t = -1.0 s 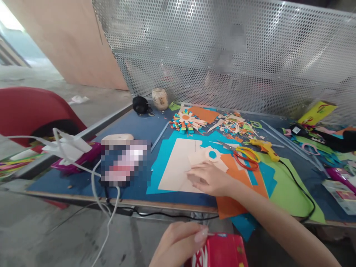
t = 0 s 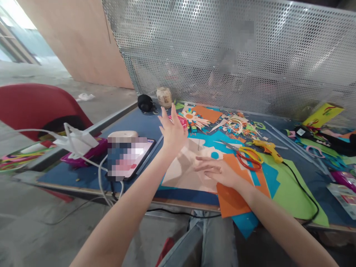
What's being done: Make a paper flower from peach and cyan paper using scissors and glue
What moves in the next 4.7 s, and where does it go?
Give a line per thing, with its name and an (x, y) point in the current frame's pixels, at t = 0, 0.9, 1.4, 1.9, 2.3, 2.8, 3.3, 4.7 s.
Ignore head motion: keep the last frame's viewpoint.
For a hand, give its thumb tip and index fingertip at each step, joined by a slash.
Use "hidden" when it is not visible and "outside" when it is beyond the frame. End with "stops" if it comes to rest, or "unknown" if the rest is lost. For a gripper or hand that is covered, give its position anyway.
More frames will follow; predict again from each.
serrated peach and cyan paper disc: (215, 155) (216, 154) (216, 147) (219, 146) (219, 144) (220, 142) (219, 147) (226, 145)
left hand: (185, 128)/(173, 107) (209, 152)/(210, 148) (219, 152)/(217, 146) (218, 149)/(216, 146) (217, 143)/(215, 148) (213, 141)/(212, 133) (215, 146)/(221, 141) (220, 146)/(230, 132)
right hand: (204, 173)/(196, 172) (219, 159)/(216, 150) (220, 151)/(223, 145) (221, 147)/(224, 146) (223, 144)/(225, 146) (225, 144)/(225, 145) (220, 149)/(218, 147) (221, 147)/(219, 151)

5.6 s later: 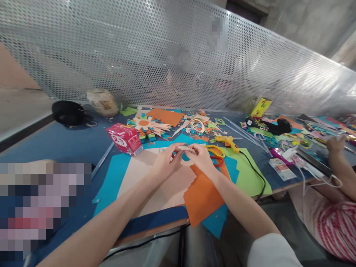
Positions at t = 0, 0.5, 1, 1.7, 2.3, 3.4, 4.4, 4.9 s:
small peach paper piece: (179, 177) (179, 177) (179, 177) (175, 151) (168, 142) (164, 137) (180, 157) (174, 161)
serrated peach and cyan paper disc: (185, 153) (187, 156) (184, 152) (192, 152) (199, 138) (178, 176) stops
cyan paper strip: hidden hidden hidden hidden (179, 157) (176, 155) (200, 129) (186, 158)
left hand: (182, 151)/(185, 146) (181, 151)/(182, 144) (182, 152)/(182, 144) (175, 169)/(169, 145) (159, 140)/(159, 135) (155, 138)/(154, 134) (173, 150)/(172, 139) (174, 144)/(172, 151)
right hand: (185, 151)/(188, 153) (184, 150)/(186, 152) (183, 151)/(185, 153) (191, 144)/(193, 151) (203, 136)/(201, 136) (186, 158)/(181, 150) (203, 138)/(209, 133) (184, 153)/(186, 145)

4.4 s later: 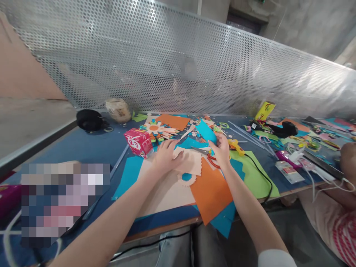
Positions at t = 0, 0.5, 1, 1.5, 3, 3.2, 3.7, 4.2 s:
small peach paper piece: (188, 159) (183, 163) (184, 165) (187, 163) hidden (183, 147) (176, 133) (173, 129)
cyan paper strip: (206, 133) (193, 160) (195, 163) (196, 156) hidden hidden hidden hidden
cyan paper offcut: (191, 143) (191, 143) (191, 143) (184, 144) (199, 143) (204, 142) (191, 148) (189, 156)
left hand: (181, 153)/(180, 143) (182, 147)/(180, 154) stops
right hand: (209, 141)/(214, 136) (191, 156)/(193, 148) (205, 145)/(207, 141) (199, 151)/(198, 152) (208, 148)/(210, 152) (209, 144)/(209, 147) (194, 154)/(192, 151) (192, 157)/(190, 149)

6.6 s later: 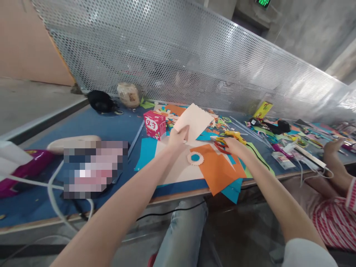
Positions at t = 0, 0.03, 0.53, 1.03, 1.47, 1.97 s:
red and yellow scissors: (222, 144) (222, 144) (239, 149) (230, 151) stops
right hand: (226, 148)/(223, 145) (226, 147)/(224, 143) (230, 145)/(235, 146) (223, 148)/(223, 150) (220, 147)/(225, 153) (220, 147)/(226, 154)

